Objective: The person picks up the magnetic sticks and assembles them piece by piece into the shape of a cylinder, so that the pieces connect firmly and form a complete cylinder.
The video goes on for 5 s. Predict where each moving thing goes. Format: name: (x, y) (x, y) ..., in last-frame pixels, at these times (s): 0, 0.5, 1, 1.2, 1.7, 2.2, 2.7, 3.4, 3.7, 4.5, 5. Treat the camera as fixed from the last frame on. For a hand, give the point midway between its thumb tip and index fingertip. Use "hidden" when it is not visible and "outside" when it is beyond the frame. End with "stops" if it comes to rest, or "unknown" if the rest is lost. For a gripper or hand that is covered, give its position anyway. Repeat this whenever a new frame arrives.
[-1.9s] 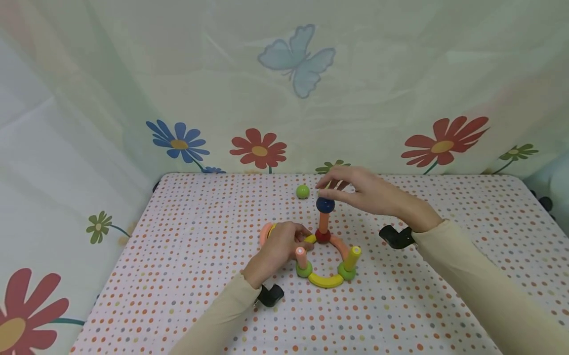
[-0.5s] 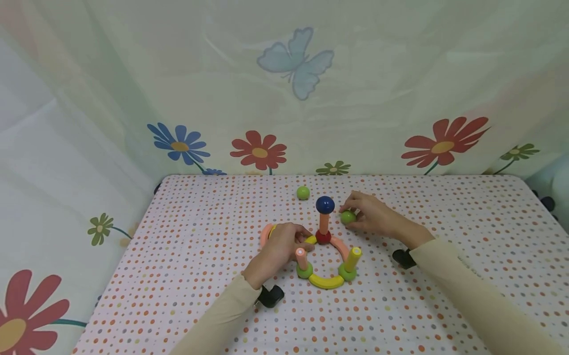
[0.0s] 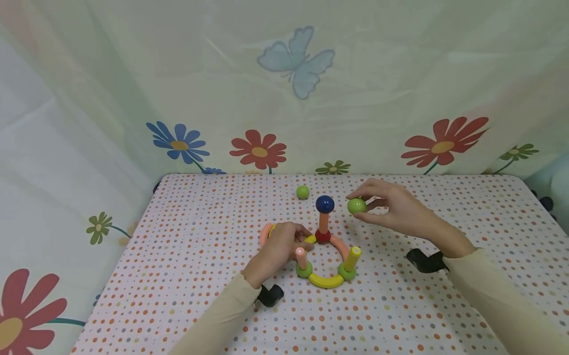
green magnetic ball: (357, 206) (361, 246) stops
green magnetic ball: (302, 192) (302, 192) (302, 192) (302, 192) (302, 192) (304, 194) (288, 198) (299, 248) stops
yellow curved magnetic stick: hidden hidden hidden hidden (282, 239) (282, 239) (282, 239) hidden hidden (290, 231) (292, 223)
left hand: (325, 244) (325, 244) (324, 244) (324, 244) (319, 213) (319, 196) (305, 204) (320, 259) (317, 256) (304, 235) (309, 223)
right hand: (364, 211) (370, 257) (366, 254) (370, 256) (357, 274) (354, 276) (353, 275) (354, 274) (353, 275) (353, 273) (361, 207)

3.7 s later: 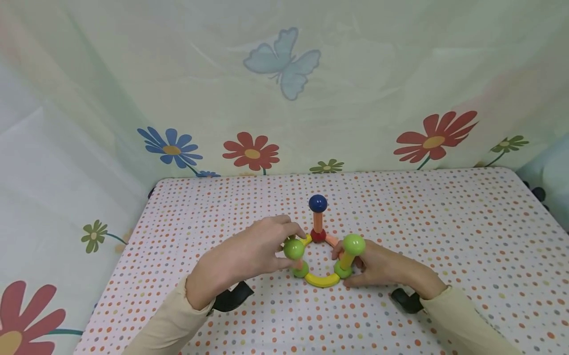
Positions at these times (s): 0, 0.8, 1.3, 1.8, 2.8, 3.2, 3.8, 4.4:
yellow curved magnetic stick: hidden (286, 232) (287, 223) (294, 217) stops
left hand: (312, 257) (300, 235) (305, 223) (314, 214) (312, 213) (310, 213) (301, 219) (319, 273)
right hand: (349, 273) (350, 271) (355, 205) (327, 208) (306, 256) (306, 253) (354, 208) (326, 240)

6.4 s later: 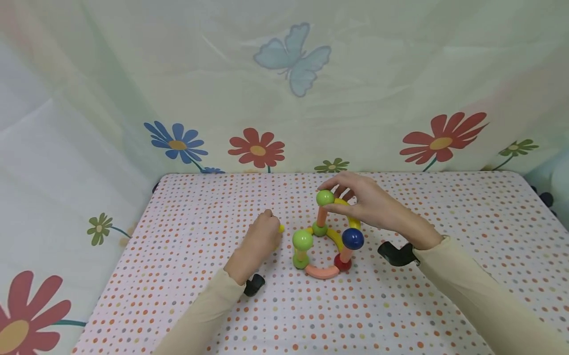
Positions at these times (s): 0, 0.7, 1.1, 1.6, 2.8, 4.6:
green magnetic ball: (302, 240) (302, 240) (302, 240) (302, 240) (299, 239) (300, 212)
green magnetic ball: (325, 198) (325, 198) (324, 198) (324, 198) (324, 199) (349, 213)
yellow curved magnetic stick: (348, 208) (348, 208) (348, 208) (348, 208) (348, 208) (353, 240)
yellow curved magnetic stick: (281, 229) (290, 220) (302, 211) (301, 210) (301, 210) (322, 202)
left hand: (291, 232) (307, 214) (323, 206) (319, 202) (317, 204) (316, 239)
right hand: (337, 202) (336, 202) (337, 202) (338, 199) (309, 246) (347, 245)

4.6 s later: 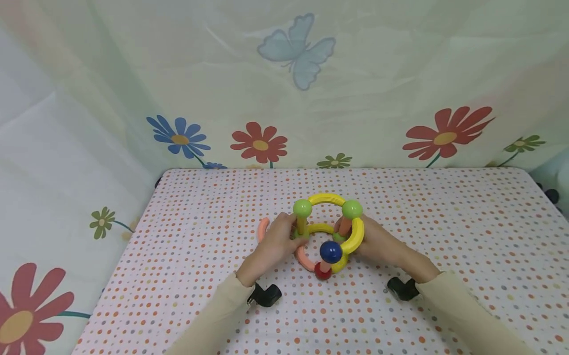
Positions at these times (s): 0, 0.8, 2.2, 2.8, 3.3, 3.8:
green magnetic ball: (302, 208) (317, 195) stops
green magnetic ball: (352, 209) (352, 230) stops
yellow curved magnetic stick: (357, 236) (329, 247) stops
yellow curved magnetic stick: (326, 198) (343, 204) stops
pink curved magnetic stick: (262, 229) (262, 229) (292, 204) (293, 206) (297, 207) (297, 208)
left hand: (319, 235) (326, 221) (309, 206) (310, 201) (311, 205) (299, 219)
right hand: (350, 241) (360, 246) (325, 198) (319, 213) (310, 243) unknown

